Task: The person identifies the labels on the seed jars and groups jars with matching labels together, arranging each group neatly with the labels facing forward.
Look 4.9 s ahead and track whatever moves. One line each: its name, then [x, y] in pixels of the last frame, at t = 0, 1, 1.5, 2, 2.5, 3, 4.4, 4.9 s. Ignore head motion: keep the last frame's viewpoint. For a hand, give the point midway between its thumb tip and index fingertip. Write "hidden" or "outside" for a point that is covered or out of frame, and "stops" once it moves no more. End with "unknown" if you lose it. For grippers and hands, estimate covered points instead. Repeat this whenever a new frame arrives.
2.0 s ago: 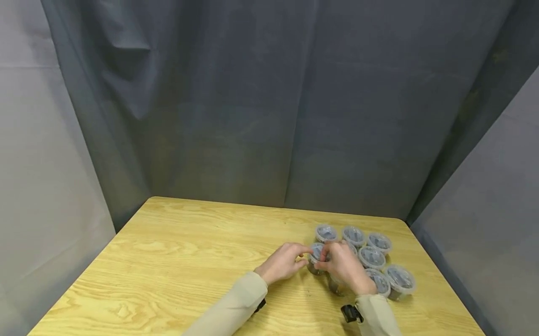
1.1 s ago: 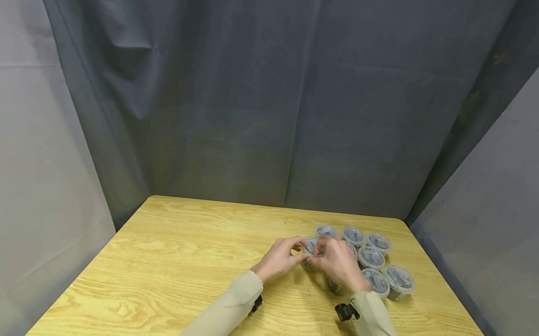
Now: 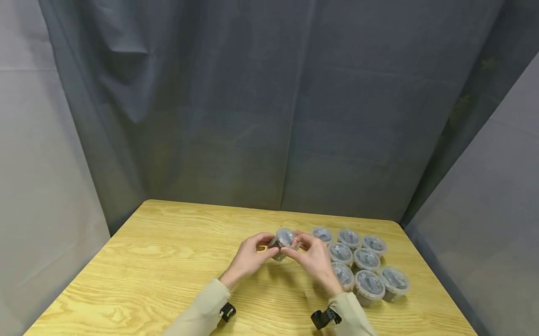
clear seed jar with teal label: [283, 243] [269, 240] [268, 239] [268, 239] [269, 237] stops
left hand: [285, 239] [273, 240] [273, 240] [273, 240] [272, 239] [271, 237] stops
right hand: [296, 247] [288, 242] [286, 239] [286, 238] [287, 236] stops

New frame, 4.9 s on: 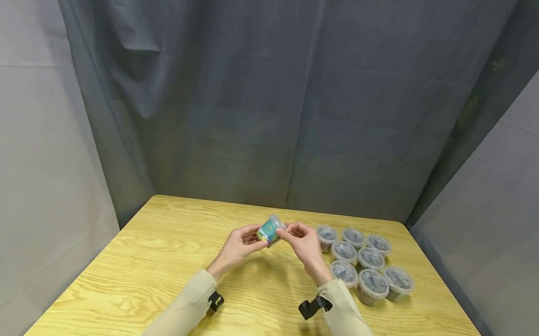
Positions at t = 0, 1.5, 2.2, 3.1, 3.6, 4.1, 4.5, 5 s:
clear seed jar with teal label: [271, 231] [267, 228] [268, 226] [265, 226] [260, 224] [250, 233] [240, 230] [230, 224]
left hand: [273, 232] [274, 231] [273, 229] [271, 228] [265, 225] [256, 230] [245, 229] [236, 227]
right hand: [289, 230] [286, 227] [287, 226] [284, 223] [278, 221] [264, 232] [252, 229] [245, 224]

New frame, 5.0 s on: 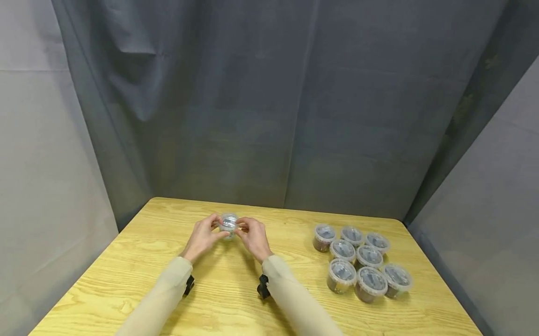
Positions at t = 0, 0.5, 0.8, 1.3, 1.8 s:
left hand: [235, 227] [228, 226] [228, 224] [229, 223] [236, 215]
right hand: [244, 224] [241, 224] [240, 222] [242, 222] [256, 222]

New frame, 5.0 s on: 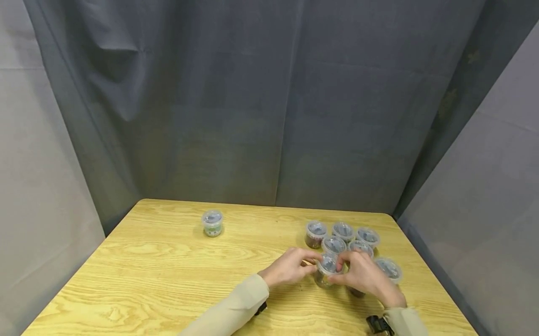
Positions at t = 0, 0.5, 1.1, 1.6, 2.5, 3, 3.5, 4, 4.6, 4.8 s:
clear seed jar with yellow label: [328, 270] [311, 251] [290, 240] [277, 234] [266, 229] [265, 229] stops
left hand: [327, 262] [311, 245] [291, 235] [279, 231] [271, 229] stops
right hand: [340, 272] [324, 256] [306, 242] [296, 235] [284, 226] [284, 226] [282, 225] stops

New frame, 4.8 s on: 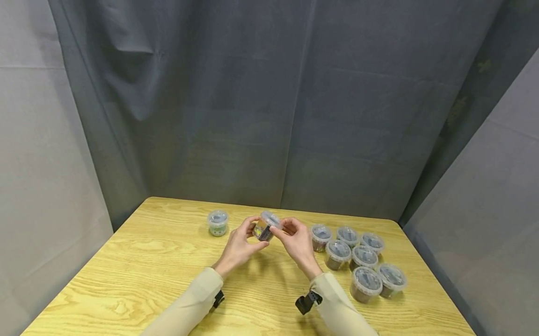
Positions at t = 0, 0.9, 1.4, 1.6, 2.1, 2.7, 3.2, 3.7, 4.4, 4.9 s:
clear seed jar with yellow label: [267, 227] [266, 230] [262, 232] [256, 233] [241, 235] [219, 244] [214, 242] stops
left hand: [273, 228] [271, 221] [268, 228] [262, 229] [245, 231] [223, 243] [216, 244] [215, 244] [216, 243] [225, 226]
right hand: [283, 225] [279, 229] [274, 232] [272, 231] [257, 230] [235, 239] [231, 238] [233, 239] [233, 238] [248, 234]

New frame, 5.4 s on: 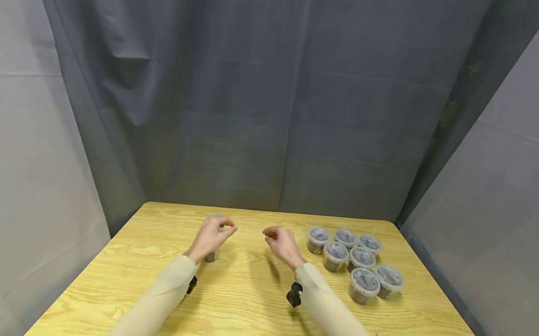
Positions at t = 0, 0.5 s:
left hand: [245, 226] [266, 232]
right hand: [272, 233] [288, 234]

